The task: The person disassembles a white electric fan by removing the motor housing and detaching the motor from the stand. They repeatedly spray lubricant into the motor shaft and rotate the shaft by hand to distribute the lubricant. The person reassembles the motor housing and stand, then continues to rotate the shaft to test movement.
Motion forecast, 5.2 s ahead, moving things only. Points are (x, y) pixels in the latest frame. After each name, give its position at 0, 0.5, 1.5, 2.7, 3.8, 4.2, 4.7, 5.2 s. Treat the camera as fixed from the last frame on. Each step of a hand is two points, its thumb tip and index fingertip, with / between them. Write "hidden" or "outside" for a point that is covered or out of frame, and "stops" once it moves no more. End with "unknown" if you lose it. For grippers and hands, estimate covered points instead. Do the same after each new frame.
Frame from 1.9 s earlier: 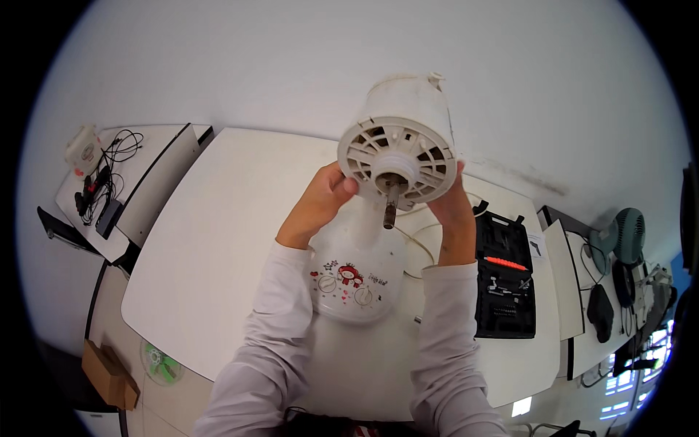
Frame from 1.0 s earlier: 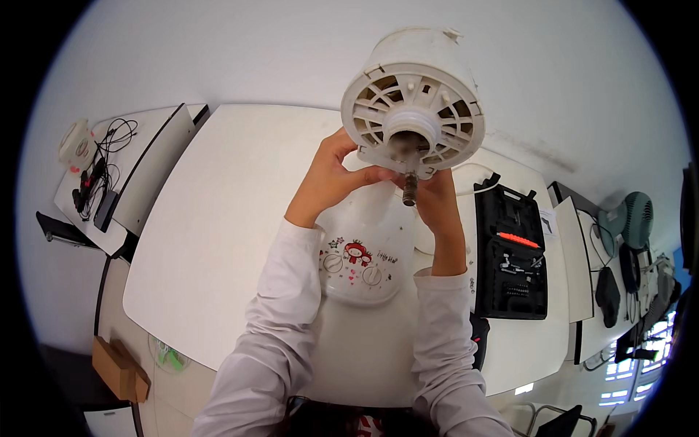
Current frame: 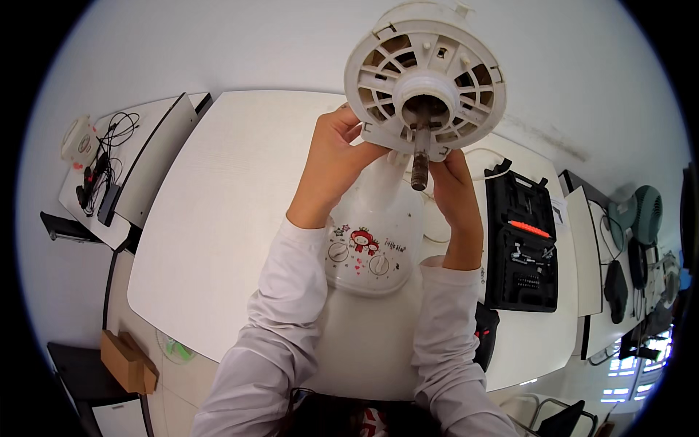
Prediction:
white fan motor head: (425, 79) (411, 85) (367, 44) (376, 47) (365, 43) (349, 48) (349, 33) (321, 7)
left hand: (394, 138)/(398, 117) (387, 136)/(390, 114) (371, 141)/(350, 92) (373, 169)/(373, 85) (384, 155)/(350, 84) (373, 162)/(352, 81) (372, 151)/(344, 72) (340, 125)/(327, 55)
right hand: (421, 153)/(416, 121) (396, 165)/(415, 113) (366, 145)/(386, 118) (368, 157)/(397, 126) (358, 156)/(388, 130) (349, 158)/(377, 138) (345, 155)/(376, 139) (347, 156)/(381, 135)

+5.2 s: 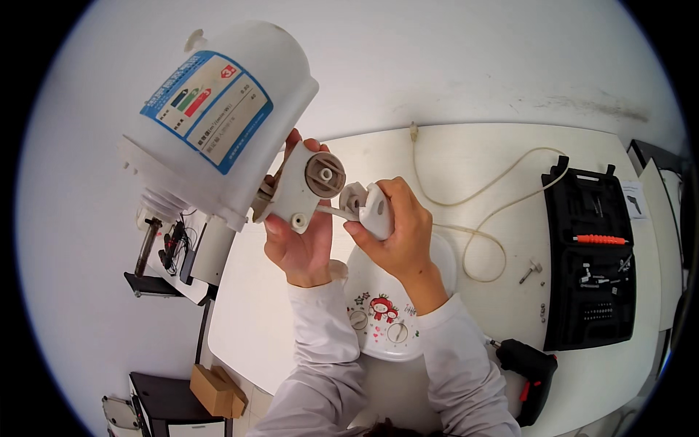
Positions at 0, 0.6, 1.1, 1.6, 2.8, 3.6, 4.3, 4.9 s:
white fan motor head: (218, 122) (251, 135) (242, 121) (227, 125) (200, 128) (223, 134) (282, 121) (312, 105)
left hand: (271, 228)/(264, 147) (332, 225)/(313, 165) (301, 207)/(289, 136) (310, 213)/(280, 140) (247, 222)/(251, 138) (267, 216)/(281, 140) (345, 200)/(320, 164) (355, 204)/(334, 171)
right hand: (341, 224)/(375, 190) (361, 221)/(371, 180) (361, 220)/(376, 172) (413, 214)/(410, 167) (444, 227)/(441, 222) (422, 219)/(439, 237) (410, 190)/(398, 159) (313, 213)/(381, 50)

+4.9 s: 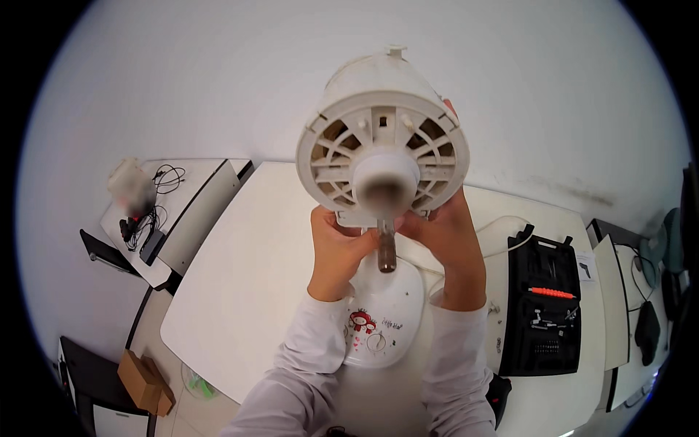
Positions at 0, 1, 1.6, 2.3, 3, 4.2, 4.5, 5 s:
white fan motor head: (382, 140) (368, 133) (361, 135) (361, 136) (358, 137) (377, 128) (369, 122) (359, 127)
left hand: (387, 226)/(373, 195) (388, 221)/(354, 201) (387, 217)/(365, 184) (381, 225)/(346, 164) (380, 222)/(359, 179) (392, 211)/(385, 183) (392, 204)/(383, 177) (377, 212)/(369, 190)
right hand: (380, 223)/(440, 117) (378, 206)/(427, 100) (379, 205)/(424, 98) (376, 215)/(428, 100) (371, 210)/(424, 105) (385, 192)/(428, 125) (391, 169)/(412, 132) (353, 190)/(413, 131)

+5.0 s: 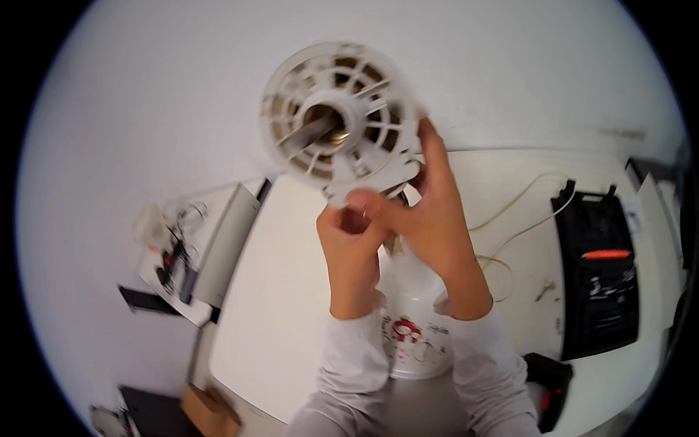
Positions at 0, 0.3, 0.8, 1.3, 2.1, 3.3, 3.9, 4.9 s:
white fan motor head: (341, 118) (342, 117) (342, 106) (350, 105) (347, 114) (349, 115) (287, 139) (299, 139)
left hand: (391, 215)/(376, 189) (335, 222)/(348, 194) (367, 193)/(323, 149) (345, 206)/(335, 163) (358, 223)/(322, 164) (382, 212)/(339, 160) (382, 227)/(313, 154) (339, 242)/(326, 164)
right hand: (351, 199)/(410, 105) (378, 210)/(403, 107) (409, 127)/(376, 126) (417, 113)/(364, 115) (436, 125)/(379, 116) (436, 116)/(378, 119) (409, 275)/(355, 181) (392, 258)/(358, 214)

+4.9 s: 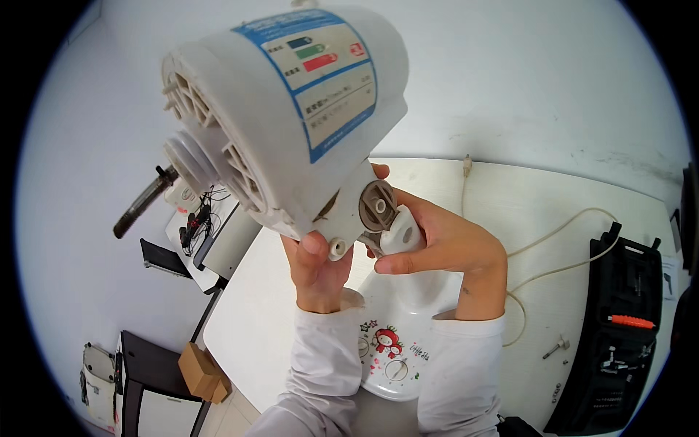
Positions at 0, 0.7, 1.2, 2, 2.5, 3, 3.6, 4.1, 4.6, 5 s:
white fan motor head: (289, 120) (344, 123) (337, 110) (347, 94) (379, 125) (383, 149) (358, 159) (292, 183) (279, 189) (281, 191)
left hand: (306, 238)/(327, 150) (370, 236)/(348, 165) (366, 227)/(352, 157) (370, 224)/(372, 173) (381, 245)/(382, 195) (381, 267)/(381, 217) (379, 261)/(380, 221) (310, 295)/(249, 154) (370, 292)/(247, 154) (360, 284)/(254, 160)
right hand: (379, 268)/(361, 211) (389, 261)/(387, 196) (395, 227)/(396, 136) (424, 193)/(410, 159) (398, 212)/(405, 167) (402, 270)/(432, 175) (358, 228)/(380, 89) (358, 213)/(368, 88) (278, 248)/(337, 93) (316, 273)/(370, 105)

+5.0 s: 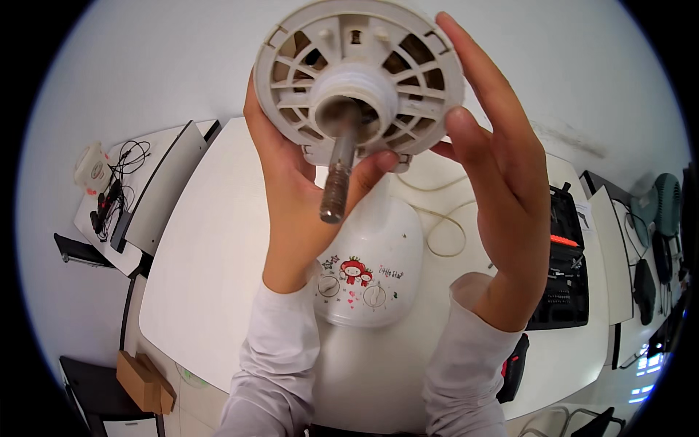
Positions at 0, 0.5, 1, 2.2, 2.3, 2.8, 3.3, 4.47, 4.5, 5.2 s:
white fan motor head: (358, 76) (361, 73) (383, 77) (414, 69) (409, 71) (403, 75) (394, 78) (390, 82) stops
left hand: (411, 164)/(281, 61) (387, 175)/(266, 71) (341, 122)/(318, 64) (298, 120)/(330, 56) (299, 123)/(330, 59) (287, 133)/(326, 59) (287, 133)/(330, 71) (355, 149)/(338, 84) (365, 156)/(336, 84) (427, 204)/(331, 79)
right hand: (465, 111)/(452, 39) (446, 133)/(470, 51) (434, 110)/(446, 58) (510, 108)/(476, 78) (493, 114)/(463, 80) (474, 147)/(437, 105) (473, 136)/(426, 94) (517, 49)/(482, 13) (509, 24)/outside (464, 11)/outside

